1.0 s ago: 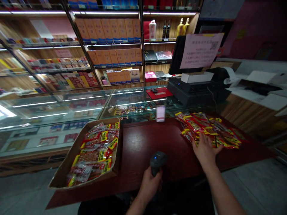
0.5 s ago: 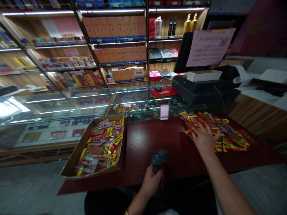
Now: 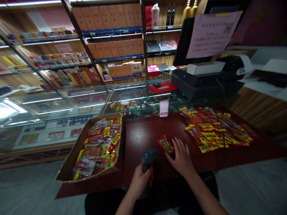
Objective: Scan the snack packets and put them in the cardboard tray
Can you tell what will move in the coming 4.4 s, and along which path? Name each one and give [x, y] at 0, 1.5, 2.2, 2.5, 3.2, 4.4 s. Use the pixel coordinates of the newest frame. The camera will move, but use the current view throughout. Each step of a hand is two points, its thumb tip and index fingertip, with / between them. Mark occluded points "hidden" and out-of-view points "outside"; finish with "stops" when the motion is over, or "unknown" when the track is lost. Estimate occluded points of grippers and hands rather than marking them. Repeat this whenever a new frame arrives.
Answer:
small red snack packet: [165, 144] [131, 141] [89, 168] stops
right hand: [168, 152]/[171, 140] [138, 144]/[135, 135] [192, 122]/[198, 117] [199, 126]/[197, 124] [176, 141]/[173, 139] [165, 141]/[165, 137]

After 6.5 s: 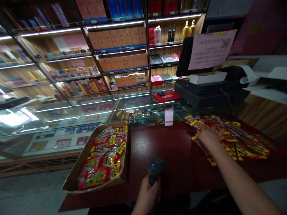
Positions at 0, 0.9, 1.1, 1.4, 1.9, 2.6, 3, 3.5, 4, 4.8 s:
yellow-ended spicy stick packet: hidden [164, 148] [165, 148] [165, 149] [130, 141] [100, 155] stops
yellow-ended spicy stick packet: hidden hidden hidden hidden hidden [199, 127] [201, 131] [173, 140] [173, 141] [165, 144]
left hand: [162, 178]/[158, 181] [159, 179]/[157, 181] [159, 181]/[157, 182] [160, 179]/[158, 182] [160, 180]/[159, 179] [160, 176]/[157, 180] [160, 176]/[157, 180] [160, 177]/[157, 180] [160, 178]/[158, 181] [156, 175]/[156, 180]
right hand: [199, 130]/[202, 126] [170, 153]/[171, 142] [171, 154]/[171, 143] [171, 154]/[170, 144] [133, 141]/[128, 133] [197, 132]/[201, 126] [204, 136]/[206, 132] [174, 140]/[174, 139] [175, 142]/[174, 144] [166, 146]/[167, 146]

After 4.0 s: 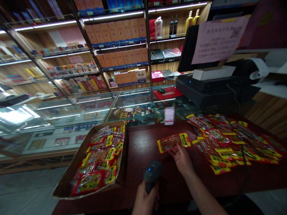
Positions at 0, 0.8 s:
yellow-ended spicy stick packet: [174, 142] [165, 146]
right hand: [176, 144]/[174, 146] [166, 148]/[167, 147]

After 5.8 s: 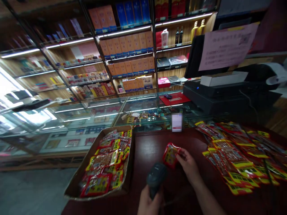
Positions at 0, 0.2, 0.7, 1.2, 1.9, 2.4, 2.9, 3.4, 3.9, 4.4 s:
black handheld barcode scanner: [157, 176] [152, 178] [148, 178] [149, 174] [151, 177] [159, 179] [159, 178] [158, 182] [154, 186] [156, 189]
small red snack packet: [171, 155] [174, 154] [101, 153] stops
short orange spicy stick packet: hidden hidden hidden [226, 150] [168, 160] [169, 158] [169, 159] [144, 144] [117, 153] [120, 156]
left hand: [163, 187]/[161, 191] [157, 185]/[157, 187] [153, 186]/[154, 189] [155, 184]/[156, 186] [156, 187]/[157, 187] [165, 192]/[162, 193] [167, 194]/[164, 197] [163, 195]/[163, 196] [164, 195]/[162, 195] [165, 197]/[161, 197]
right hand: [176, 154]/[177, 148] [178, 152]/[181, 144] [109, 144]/[109, 133] [225, 152]/[226, 146] [175, 160]/[176, 152] [175, 160]/[175, 153] [176, 161]/[175, 154] [148, 143]/[148, 135] [124, 156]/[118, 151] [121, 164]/[124, 166]

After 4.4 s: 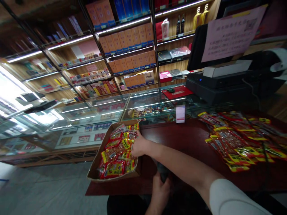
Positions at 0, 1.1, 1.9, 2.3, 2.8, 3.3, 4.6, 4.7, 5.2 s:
black handheld barcode scanner: [162, 170] [166, 163] [166, 165] [165, 164] [164, 178] [166, 163] [166, 162] [165, 165] [167, 165]
yellow-ended spicy stick packet: [220, 150] [207, 137] [184, 148] [147, 142] [131, 152] stops
yellow-ended spicy stick packet: hidden hidden [219, 150] [219, 150] [219, 150] [218, 145] [181, 148] stops
right hand: [131, 152]/[133, 153] [214, 140]/[210, 133] [189, 148]/[185, 140] [149, 144]/[145, 139] [141, 160]/[137, 150] [224, 149]/[231, 146] [187, 154]/[185, 148] [188, 154]/[186, 148] [190, 154]/[186, 147]

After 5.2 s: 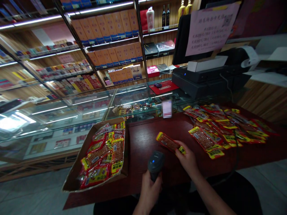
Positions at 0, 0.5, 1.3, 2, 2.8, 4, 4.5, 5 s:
yellow-ended spicy stick packet: [170, 144] [172, 143] [114, 157] [118, 154] [118, 154] hidden hidden hidden
yellow-ended spicy stick packet: [205, 142] [205, 142] [205, 142] [200, 136] [171, 141] [114, 161] stops
right hand: [177, 149]/[174, 142] [177, 148]/[177, 141] [113, 170]/[116, 152] [205, 142]/[209, 137] [180, 143]/[172, 138] [111, 175]/[103, 155] unknown

